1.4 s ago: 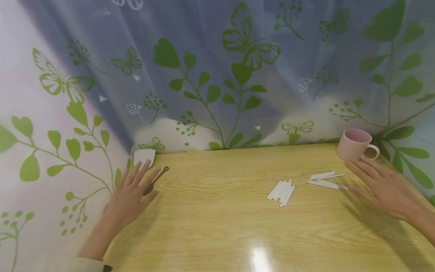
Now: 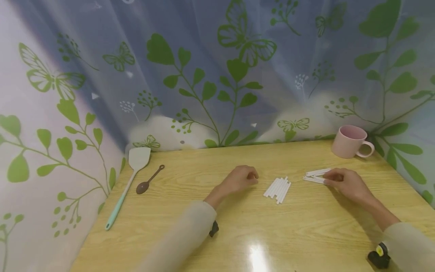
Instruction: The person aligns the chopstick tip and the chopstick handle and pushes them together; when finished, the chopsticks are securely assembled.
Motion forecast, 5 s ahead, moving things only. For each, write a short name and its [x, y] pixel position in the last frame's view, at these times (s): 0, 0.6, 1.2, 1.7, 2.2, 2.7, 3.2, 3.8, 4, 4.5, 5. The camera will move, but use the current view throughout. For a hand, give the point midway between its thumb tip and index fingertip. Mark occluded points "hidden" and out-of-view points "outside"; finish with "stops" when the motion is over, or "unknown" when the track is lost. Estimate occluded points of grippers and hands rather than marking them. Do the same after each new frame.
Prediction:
white chopstick handle: [271, 187] [269, 186] [265, 180] [260, 172] [244, 171] [230, 174] [220, 179] stops
white chopstick tip: [319, 179] [320, 179] [319, 178] [318, 177] [309, 175] [297, 178] [279, 175] [259, 172] [256, 171] [252, 173] [253, 173]
left hand: [256, 178] [268, 181] [261, 179] [259, 170] [245, 169] [234, 173] [227, 177] [230, 176] stops
right hand: [318, 176] [319, 178] [320, 176] [315, 172] [299, 174] [289, 176] [270, 174] [252, 172] [249, 171] [246, 172] [246, 172]

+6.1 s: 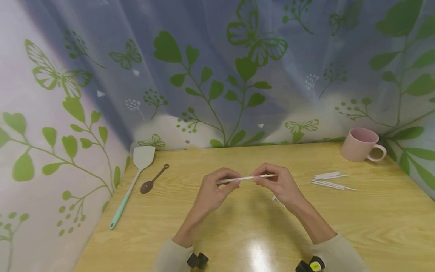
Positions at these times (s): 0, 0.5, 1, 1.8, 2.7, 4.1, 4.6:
white chopstick handle: [232, 180] [232, 180] [226, 182] [207, 206] [201, 215] stops
white chopstick tip: [260, 176] [261, 176] [244, 171] [218, 184] [207, 191] stops
left hand: [240, 178] [238, 177] [221, 183] [202, 207] [196, 216] [211, 185] [237, 176]
right hand: [252, 175] [254, 174] [243, 168] [223, 172] [212, 175] [228, 180] [266, 172]

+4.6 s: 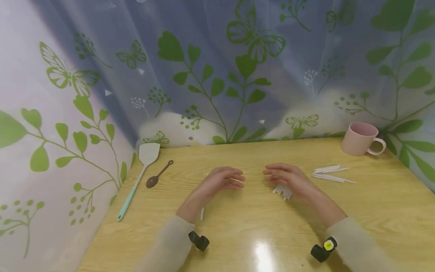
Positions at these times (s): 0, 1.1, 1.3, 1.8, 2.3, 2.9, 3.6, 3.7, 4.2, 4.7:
white chopstick handle: [280, 184] [280, 184] [279, 184] [277, 182] [278, 181] [275, 181] [270, 176] [270, 176] [251, 175] [233, 177]
white chopstick tip: [328, 178] [328, 178] [323, 177] [324, 178] [326, 184] [328, 187] [315, 175] [313, 175] [302, 172] [280, 170]
left hand: [239, 170] [275, 177] [277, 180] [274, 179] [274, 179] [269, 179] [266, 175] [267, 175] [253, 173] [237, 175]
right hand: [266, 166] [321, 173] [318, 174] [320, 176] [320, 180] [323, 183] [307, 170] [304, 170] [291, 169] [271, 168]

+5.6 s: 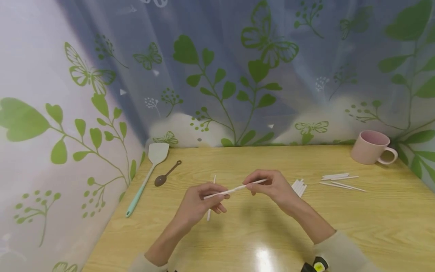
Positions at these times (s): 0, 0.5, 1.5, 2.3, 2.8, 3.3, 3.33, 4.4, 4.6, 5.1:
white chopstick handle: [220, 194] [218, 195] [220, 193] [220, 194] [227, 194] [223, 207] [222, 208] [216, 204] stops
white chopstick tip: [251, 184] [249, 185] [249, 182] [243, 185] [245, 181] [235, 181] [234, 181] [224, 181] [221, 182] [216, 185]
left hand: [225, 190] [224, 191] [226, 187] [226, 189] [221, 192] [219, 209] [219, 210] [216, 211] stops
right hand: [244, 182] [243, 183] [242, 181] [234, 185] [240, 180] [232, 174] [232, 174] [224, 174] [223, 174] [221, 177]

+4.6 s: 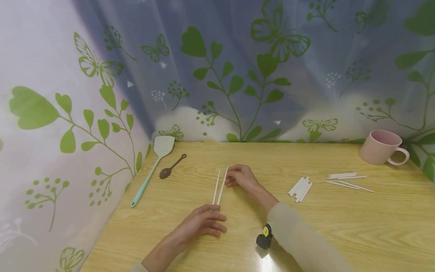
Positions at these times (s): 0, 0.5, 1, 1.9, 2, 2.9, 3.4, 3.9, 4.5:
white chopstick tip: [341, 184] [341, 184] [341, 184] [341, 184] [341, 185] [341, 187] [341, 190] [341, 193] [345, 187]
left hand: [219, 205] [219, 205] [225, 195] [261, 174] [269, 174] [292, 181] [286, 180] stops
right hand: [228, 170] [225, 172] [228, 173] [295, 170] [307, 171] [334, 179] [337, 183] [335, 191] [337, 184]

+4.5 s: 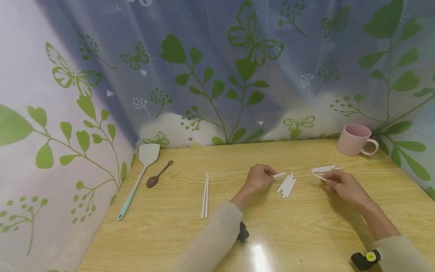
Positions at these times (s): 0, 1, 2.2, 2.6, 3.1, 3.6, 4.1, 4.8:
white chopstick handle: [275, 176] [267, 171] [236, 174] [237, 176] [238, 177] [238, 177] [238, 177] [221, 194]
white chopstick tip: [324, 179] [306, 170] [269, 171] [269, 174] [268, 175] [267, 174] [262, 167] [239, 171]
left hand: [272, 175] [271, 171] [243, 172] [244, 174] [245, 176] [245, 175] [229, 177] [213, 199]
right hand: [318, 177] [295, 167] [261, 169] [260, 173] [259, 174] [259, 172] [260, 164] [240, 161]

